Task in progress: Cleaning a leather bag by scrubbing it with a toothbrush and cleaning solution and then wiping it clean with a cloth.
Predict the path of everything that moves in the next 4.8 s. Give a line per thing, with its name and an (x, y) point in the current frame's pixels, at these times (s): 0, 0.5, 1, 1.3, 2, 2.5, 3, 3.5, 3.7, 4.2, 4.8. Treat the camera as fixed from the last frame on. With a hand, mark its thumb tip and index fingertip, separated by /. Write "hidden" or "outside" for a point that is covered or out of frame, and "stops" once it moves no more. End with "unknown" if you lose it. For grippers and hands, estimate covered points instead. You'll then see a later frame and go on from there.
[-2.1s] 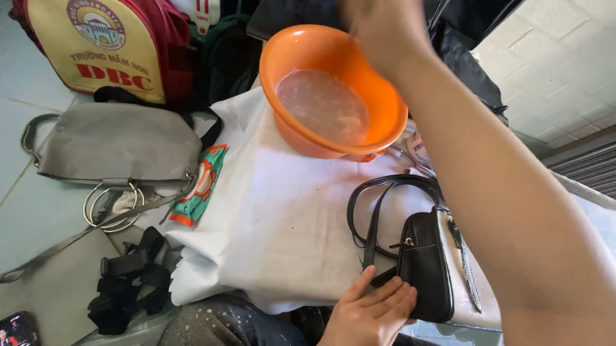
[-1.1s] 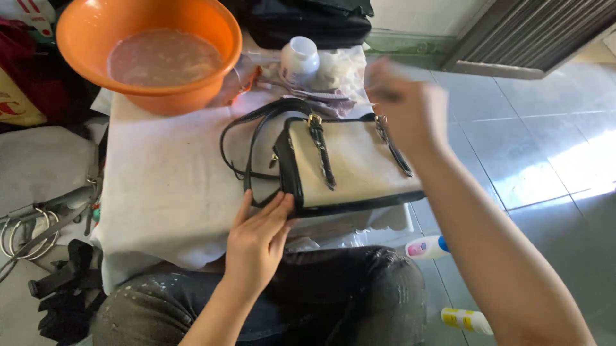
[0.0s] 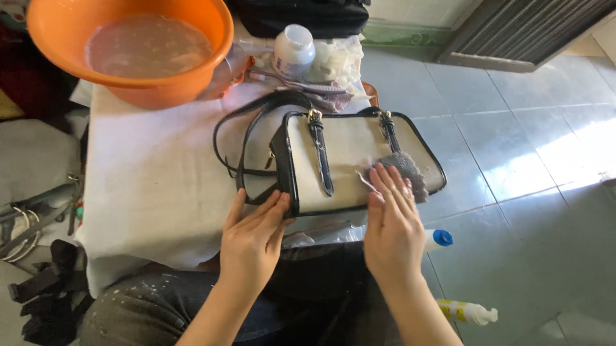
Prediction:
small gray cleaning cloth: (397, 175) (406, 163) (434, 170) (396, 179) (409, 128) (280, 146) (432, 99) (326, 146) (342, 169) (379, 73) (310, 109)
right hand: (370, 196)/(371, 174) (467, 171)/(442, 158) (410, 181)/(413, 164) (365, 190)/(366, 175) (462, 128)/(441, 114) (302, 180)/(280, 144) (455, 92)/(419, 77) (356, 170)/(321, 149) (371, 213)/(333, 183) (396, 67)/(375, 58) (313, 132)/(307, 122)

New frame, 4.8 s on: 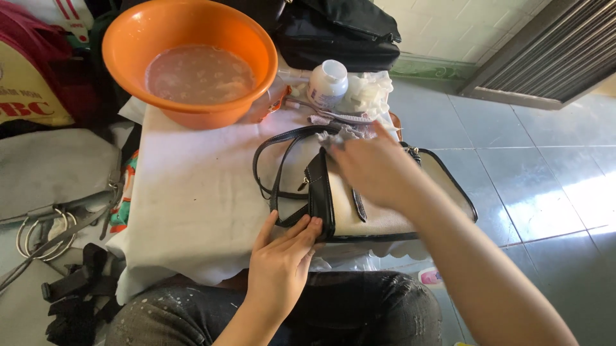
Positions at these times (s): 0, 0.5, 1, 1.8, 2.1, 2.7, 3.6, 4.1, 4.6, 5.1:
cream handbag with black trim and straps: (390, 194) (390, 194) (390, 194) (390, 194) (390, 194) (390, 194) (386, 197) (387, 195) (387, 194) (377, 192)
small gray cleaning cloth: (345, 137) (346, 124) (333, 168) (339, 145) (338, 159) (356, 180) (379, 165) (382, 161) (347, 151) (339, 151)
left hand: (312, 246)/(318, 226) (315, 247)/(321, 227) (317, 246)/(320, 228) (316, 243)/(319, 226) (319, 244)/(320, 230) (316, 244)/(318, 226) (319, 245)/(321, 228) (318, 246)/(320, 229) (343, 141)/(334, 131) (339, 139)/(316, 143)
right hand: (346, 159)/(340, 148) (365, 134)/(362, 122) (361, 183)/(352, 179) (361, 165)/(333, 142) (357, 190)/(338, 167) (351, 204)/(350, 188) (375, 169)/(386, 177) (377, 164)/(380, 171) (363, 158)/(364, 157) (359, 155)/(356, 155)

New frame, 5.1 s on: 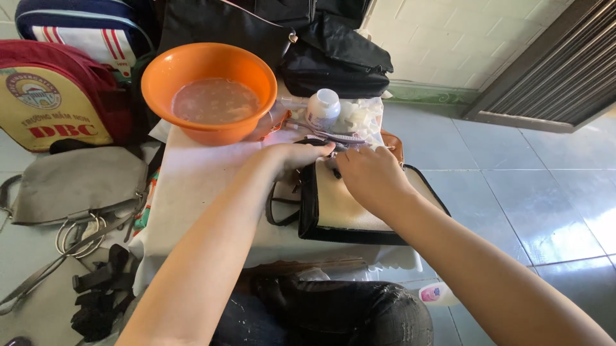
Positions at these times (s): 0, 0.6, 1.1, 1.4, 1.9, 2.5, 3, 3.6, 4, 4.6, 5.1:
cream handbag with black trim and straps: (369, 199) (373, 204) (373, 207) (375, 209) (379, 212) (371, 205) (372, 205) (365, 193) (363, 192) (348, 189) (349, 189)
small gray cleaning cloth: (332, 161) (329, 173) (332, 178) (363, 193) (379, 186) (420, 170) (336, 179) (449, 159) (316, 182) (374, 170) (366, 164)
left hand: (332, 151)/(315, 156) (331, 154)/(316, 168) (323, 162)/(315, 173) (324, 167)/(312, 181) (328, 159)/(329, 149) (344, 167)/(343, 166) (343, 159)/(335, 168) (333, 142)/(329, 146) (333, 137)/(317, 151) (367, 122)/(352, 136) (352, 172)/(349, 151)
right hand: (350, 165)/(348, 165) (344, 170)/(345, 173) (353, 182)/(352, 184) (380, 195)/(376, 196) (377, 190)/(385, 202) (405, 166)/(421, 152) (343, 191)/(333, 187) (445, 181)/(452, 153) (315, 208)/(294, 187) (386, 171)/(381, 177) (380, 173)/(382, 169)

